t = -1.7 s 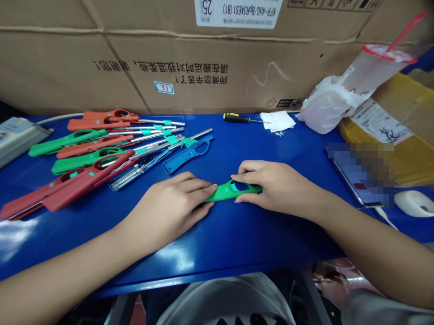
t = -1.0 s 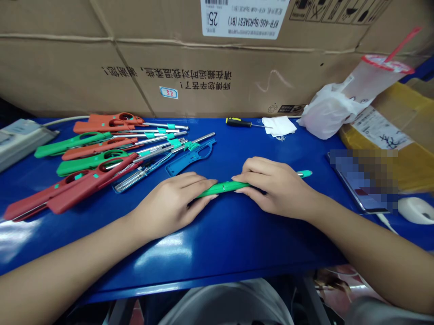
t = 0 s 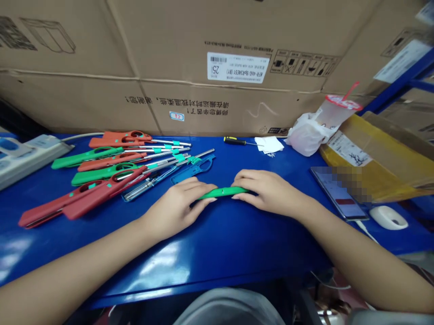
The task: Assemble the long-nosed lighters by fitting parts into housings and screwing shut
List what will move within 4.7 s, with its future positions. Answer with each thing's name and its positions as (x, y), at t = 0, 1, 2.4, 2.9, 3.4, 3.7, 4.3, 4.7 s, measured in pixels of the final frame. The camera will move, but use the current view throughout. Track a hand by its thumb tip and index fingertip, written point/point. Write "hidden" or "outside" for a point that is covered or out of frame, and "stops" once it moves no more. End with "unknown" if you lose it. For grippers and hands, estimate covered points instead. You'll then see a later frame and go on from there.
left hand: (214, 200)/(222, 192) (213, 187)/(215, 180) (208, 195)/(212, 187) (210, 194)/(213, 185) (208, 192)/(211, 182) (211, 198)/(218, 187) (215, 198)/(218, 189) (216, 197)/(217, 191)
right hand: (235, 197)/(232, 192) (221, 200)/(221, 189) (240, 191)/(231, 179) (236, 191)/(229, 185) (244, 188)/(240, 185) (239, 193)/(239, 191) (237, 191)/(237, 191) (239, 185)/(243, 191)

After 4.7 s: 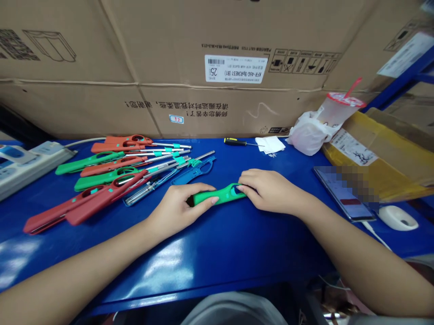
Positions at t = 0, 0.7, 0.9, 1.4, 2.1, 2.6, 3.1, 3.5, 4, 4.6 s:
green long-nosed lighter: (224, 194) (237, 189) (240, 196) (240, 196) (235, 202) (225, 202) stops
tiny metal screw: hidden hidden hidden hidden (226, 187) (217, 194) hidden hidden hidden hidden
left hand: (216, 200)/(217, 194) (217, 202)/(224, 191) (215, 197)/(223, 192) (221, 208)/(225, 194) (219, 200)/(222, 189) (217, 196)/(217, 198) (216, 197)/(219, 193) (222, 209)/(224, 196) (222, 210)/(224, 199) (221, 204)/(224, 199)
right hand: (240, 187)/(244, 194) (270, 155)/(273, 150) (269, 157)/(272, 152) (269, 153)/(272, 149) (228, 187)/(228, 188) (220, 199)/(217, 197) (231, 186)/(227, 187) (226, 199)/(226, 196) (226, 198)/(226, 200) (225, 194)/(225, 198)

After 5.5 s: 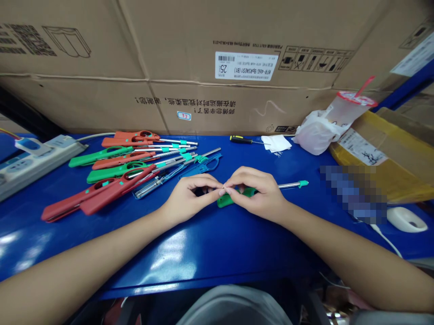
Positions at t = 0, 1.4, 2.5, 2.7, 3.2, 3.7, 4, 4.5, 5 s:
black and yellow screwdriver: (241, 139) (238, 132) (243, 202) (291, 153) (270, 160) (272, 162) (272, 162) (269, 162) (264, 165)
tiny metal screw: (224, 188) (224, 195) (223, 196) (223, 195) (223, 192) (223, 193) (223, 193) (223, 194) (227, 200)
left hand: (225, 193)/(227, 193) (223, 194)/(223, 195) (226, 200)/(228, 200) (225, 199)/(227, 200) (224, 197)/(223, 198) (223, 197)/(223, 198) (223, 197)/(223, 198) (223, 197)/(223, 198) (226, 208)/(229, 193)
right hand: (228, 190)/(224, 191) (240, 138)/(238, 134) (230, 199)/(227, 198) (271, 162)/(266, 158) (268, 148)/(264, 158) (268, 149)/(266, 161) (268, 150)/(266, 160) (263, 151)/(261, 160) (256, 150)/(259, 166)

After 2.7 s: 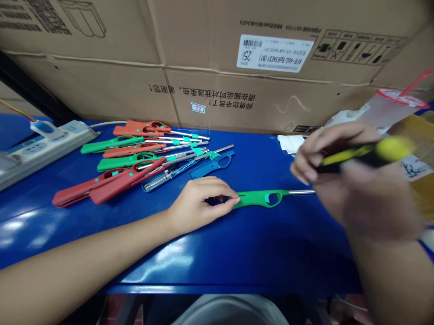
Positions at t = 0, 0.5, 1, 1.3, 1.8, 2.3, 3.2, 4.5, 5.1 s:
black and yellow screwdriver: (349, 158) (306, 164) (309, 166) (309, 166) (305, 165) (297, 168) (287, 174) (278, 180) (276, 183)
tiny metal screw: (237, 196) (237, 193) (237, 195) (237, 195) (237, 195) (238, 201) (242, 209) hidden hidden
left hand: (239, 202)/(241, 202) (238, 199)/(237, 201) (236, 199)/(236, 200) (237, 199)/(236, 200) (236, 199)/(236, 199) (237, 210)/(241, 195) (247, 223)/(246, 202) stops
right hand: (311, 167)/(302, 162) (301, 149)/(294, 160) (301, 150)/(295, 164) (302, 151)/(296, 163) (295, 152)/(290, 163) (286, 150)/(285, 169) (257, 171)/(271, 180) (267, 184)/(263, 155) (259, 197)/(257, 154)

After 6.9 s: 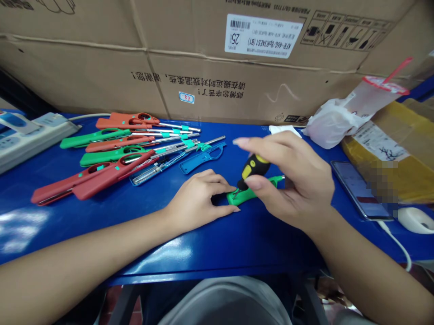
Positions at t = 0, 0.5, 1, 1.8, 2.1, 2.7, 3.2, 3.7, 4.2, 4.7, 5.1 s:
green long-nosed lighter: (250, 192) (253, 191) (250, 193) (253, 191) (253, 192) (248, 194) (248, 193) (254, 192) (243, 191) (232, 164) (214, 157)
black and yellow screwdriver: (254, 169) (253, 166) (257, 167) (253, 165) (253, 164) (251, 166) (244, 164) (290, 133) (278, 139) (272, 146) (272, 146)
left hand: (239, 208)/(237, 195) (240, 209)/(238, 193) (239, 210)/(238, 193) (239, 210)/(239, 193) (239, 209)/(238, 193) (238, 206)/(238, 194) (238, 206)/(237, 195) (230, 204)/(234, 191) (229, 204)/(232, 185) (209, 169)/(217, 164) (211, 163)/(204, 163)
right hand: (247, 181)/(232, 146) (254, 173)/(247, 126) (248, 176)/(238, 146) (254, 172)/(236, 128) (253, 174)/(234, 128) (242, 180)/(236, 153) (243, 178)/(230, 149) (283, 144)/(307, 104) (272, 141)/(273, 137) (277, 150)/(272, 155) (279, 163)/(276, 163)

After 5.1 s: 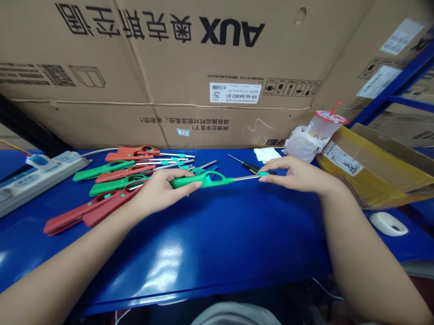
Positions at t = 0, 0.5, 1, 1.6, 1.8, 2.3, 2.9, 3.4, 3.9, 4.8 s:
green long-nosed lighter: (205, 181) (215, 192) (214, 193) (217, 195) (219, 192) (225, 178) (233, 151) stops
black and yellow screwdriver: (252, 169) (252, 169) (252, 169) (252, 169) (252, 169) (252, 169) (252, 169) (252, 169) (258, 172) (269, 169)
blue lighter housing half: (202, 175) (202, 175) (202, 175) (202, 175) (202, 175) (202, 175) (202, 175) (201, 181) (205, 188) (207, 216)
left hand: (203, 186)/(198, 186) (211, 198)/(208, 198) (210, 198)/(208, 198) (213, 201)/(213, 197) (209, 197)/(213, 189) (198, 187)/(199, 175) (198, 191)/(199, 185) (195, 192)/(201, 189) (191, 190)/(193, 183) (161, 195)/(164, 197)
right hand: (259, 182)/(258, 182) (233, 200)/(235, 202) (234, 201)/(236, 204) (231, 203)/(236, 204) (230, 198)/(231, 198) (244, 176)/(241, 174) (245, 151)/(244, 147) (243, 157)/(244, 150) (256, 174)/(259, 172) (227, 218)/(221, 208)

